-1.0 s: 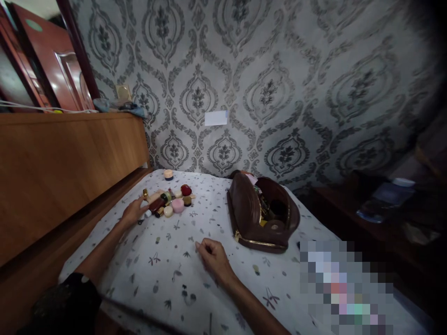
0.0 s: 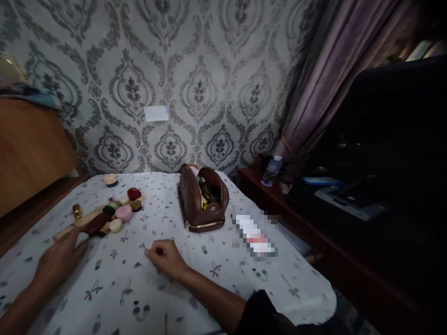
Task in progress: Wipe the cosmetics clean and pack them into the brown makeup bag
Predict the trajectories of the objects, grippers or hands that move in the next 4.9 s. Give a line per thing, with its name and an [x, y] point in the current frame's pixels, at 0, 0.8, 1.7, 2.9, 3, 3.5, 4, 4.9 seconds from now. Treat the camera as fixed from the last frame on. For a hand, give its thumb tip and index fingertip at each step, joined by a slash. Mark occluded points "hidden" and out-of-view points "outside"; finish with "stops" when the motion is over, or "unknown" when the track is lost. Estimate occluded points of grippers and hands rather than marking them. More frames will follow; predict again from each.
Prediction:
dark red tube with white cap: [94, 226] [91, 230] hidden hidden hidden [141, 255] [143, 247] [143, 247]
white wipe: [81, 239] [77, 235] [135, 265] [140, 272] [139, 275] [128, 261] [136, 258] [135, 251]
left hand: [85, 238]/[83, 234] [81, 235]/[81, 228] [143, 264]/[136, 258] [135, 273]/[143, 260] [136, 264]/[139, 256] [128, 253]/[130, 249] [134, 255]/[138, 244] [132, 246]/[139, 235]
right hand: [142, 251]/[153, 260] [143, 252]/[154, 261] [141, 270]/[134, 257] [142, 275]/[140, 267] [142, 278]/[140, 270] [138, 264]/[139, 247] [146, 252]/[146, 231] [144, 253]/[143, 243]

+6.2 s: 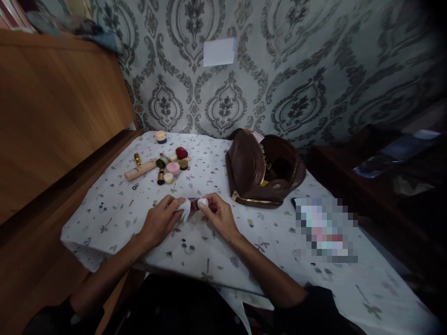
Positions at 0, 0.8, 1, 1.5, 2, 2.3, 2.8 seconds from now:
white wipe: [184, 209] [188, 205] [193, 204] [184, 199] [190, 201] [185, 200] [186, 199]
left hand: [180, 210]/[185, 201] [184, 205]/[189, 196] [191, 204]/[196, 195] [180, 199]/[184, 191] [187, 201]/[193, 192] [182, 199]/[186, 191] [184, 199]/[188, 189]
right hand: [199, 202]/[201, 204] [201, 204]/[200, 197] [201, 204]/[202, 201] [203, 200]/[202, 195] [203, 200]/[204, 198] [203, 200]/[203, 195] [206, 197]/[211, 198]

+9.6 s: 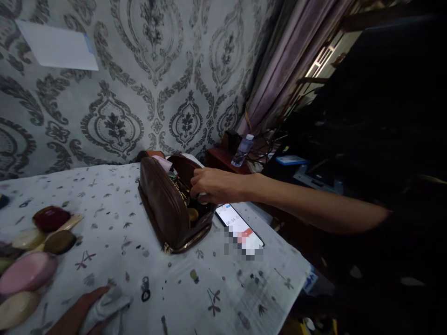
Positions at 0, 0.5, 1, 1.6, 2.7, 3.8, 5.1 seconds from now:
white wipe: hidden hidden [108, 302] [108, 301] outside hidden hidden
right hand: [200, 198]/[199, 201] [202, 194]/[207, 198] [200, 195]/[202, 199] [203, 200]/[207, 204] outside outside outside

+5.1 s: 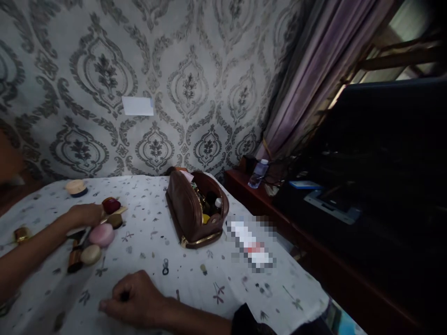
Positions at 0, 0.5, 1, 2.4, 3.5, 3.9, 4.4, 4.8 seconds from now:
white wipe: hidden hidden outside [59, 326] [73, 325] [114, 310] [76, 329] outside
makeup brush with beige handle: hidden hidden outside outside [112, 311] [124, 313] [110, 323] [101, 320]
right hand: [100, 310]/[123, 313] [102, 302]/[100, 290] [112, 305]/[108, 294] outside [138, 301]/[131, 301] [137, 306]/[126, 289] [132, 308]/[128, 307] [133, 308]/[127, 301]

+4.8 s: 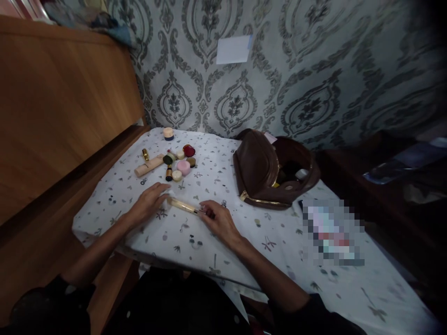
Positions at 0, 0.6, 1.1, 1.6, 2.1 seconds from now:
white wipe: [165, 200] [185, 205] [168, 193] [202, 205] [204, 202]
makeup brush with beige handle: [187, 207] [195, 209] [192, 199] [198, 182] [200, 177]
left hand: [169, 193]/[173, 188] [179, 206]/[187, 199] [167, 190]/[169, 182] [205, 197]/[207, 195] [209, 195]/[209, 193]
right hand: [202, 214]/[199, 208] [203, 213]/[200, 212] [205, 208]/[202, 206] [203, 206]/[203, 207] [213, 200]/[209, 195]

